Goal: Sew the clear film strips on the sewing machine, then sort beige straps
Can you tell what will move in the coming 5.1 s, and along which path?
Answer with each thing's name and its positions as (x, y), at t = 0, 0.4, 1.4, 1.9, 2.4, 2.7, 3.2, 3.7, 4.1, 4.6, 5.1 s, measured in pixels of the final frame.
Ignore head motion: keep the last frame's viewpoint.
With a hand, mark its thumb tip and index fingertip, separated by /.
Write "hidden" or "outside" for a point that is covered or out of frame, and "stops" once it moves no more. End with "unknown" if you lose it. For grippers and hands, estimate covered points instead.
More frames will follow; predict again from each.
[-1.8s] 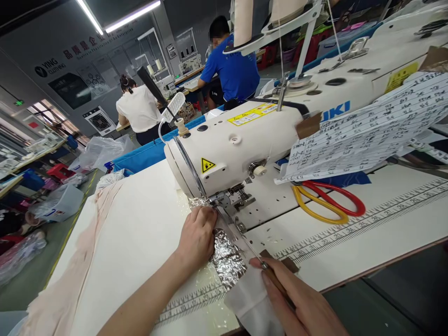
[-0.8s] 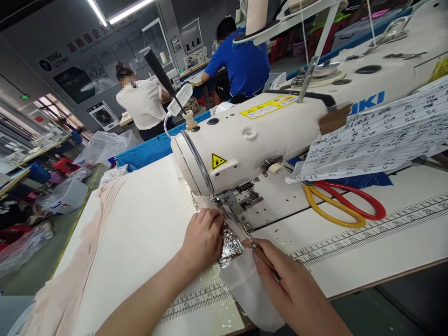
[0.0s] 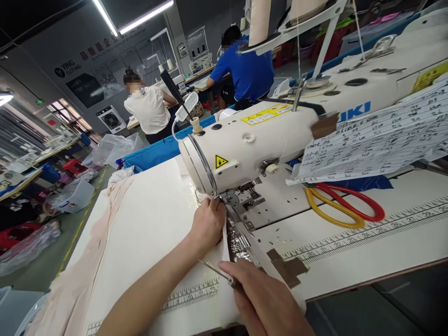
translucent pale fabric strip: (224, 245) (229, 247) (227, 243) (230, 243) (226, 242) (230, 245) (252, 280) (253, 281) (254, 276) (253, 274) (242, 259)
wooden-handled awl: (225, 275) (249, 233) (240, 225) (241, 223) (238, 224) (242, 228) (257, 252) (280, 286) (270, 269) (260, 262) (248, 252)
left hand: (221, 214)/(222, 218) (215, 210)/(220, 213) (217, 209)/(219, 212) (219, 210)/(219, 210) (218, 207)/(215, 214) (210, 209)/(224, 212) (224, 228)/(232, 217) (227, 233)/(229, 213) (229, 238)/(232, 217) (233, 246)/(237, 223) (228, 237)/(232, 216)
right hand: (246, 280)/(225, 264) (257, 239)/(246, 228) (252, 234)/(239, 222) (253, 234)/(240, 222) (251, 235)/(240, 224) (255, 237)/(244, 225) unknown

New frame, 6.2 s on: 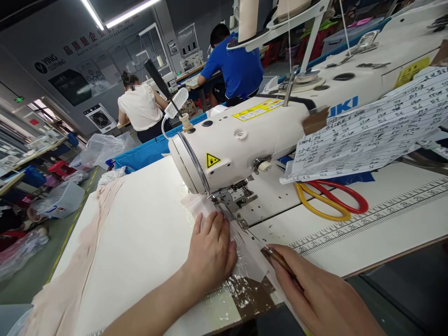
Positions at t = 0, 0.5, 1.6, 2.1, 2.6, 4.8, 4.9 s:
translucent pale fabric strip: (242, 250) (238, 239) (201, 204) (197, 203) (204, 206) (191, 192) (190, 192)
wooden-handled awl: (277, 259) (285, 257) (296, 257) (326, 199) hidden hidden hidden
red and yellow scissors: (326, 199) (326, 199) (326, 199) (315, 197) (336, 246) (343, 206) (343, 206)
left hand: (230, 241)/(229, 220) (231, 243)/(230, 222) (232, 240)/(228, 218) (237, 247)/(240, 238) (244, 251)/(248, 249) (224, 230)/(223, 212) (223, 228)/(222, 211)
right hand: (279, 261)/(266, 253) (278, 259)/(269, 251) (286, 257)/(277, 243) (316, 195)/(327, 198) (333, 237)/(331, 225) unknown

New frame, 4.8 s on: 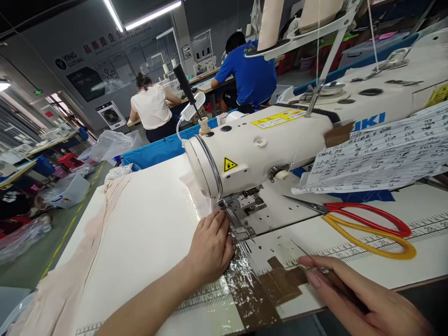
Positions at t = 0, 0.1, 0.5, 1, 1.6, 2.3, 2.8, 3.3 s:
translucent pale fabric strip: (199, 194) (198, 194) (196, 191) (193, 188) (194, 187) (191, 185) (195, 195) (200, 203)
wooden-handled awl: hidden hidden (278, 260) (227, 244) (227, 241) (250, 246) (292, 210) (296, 217)
left hand: (231, 236)/(230, 217) (229, 234)/(230, 217) (224, 231)/(228, 217) (220, 231)/(225, 221) (219, 230)/(225, 220) (207, 216)/(215, 210) (203, 227)/(209, 217) (197, 234)/(202, 224)

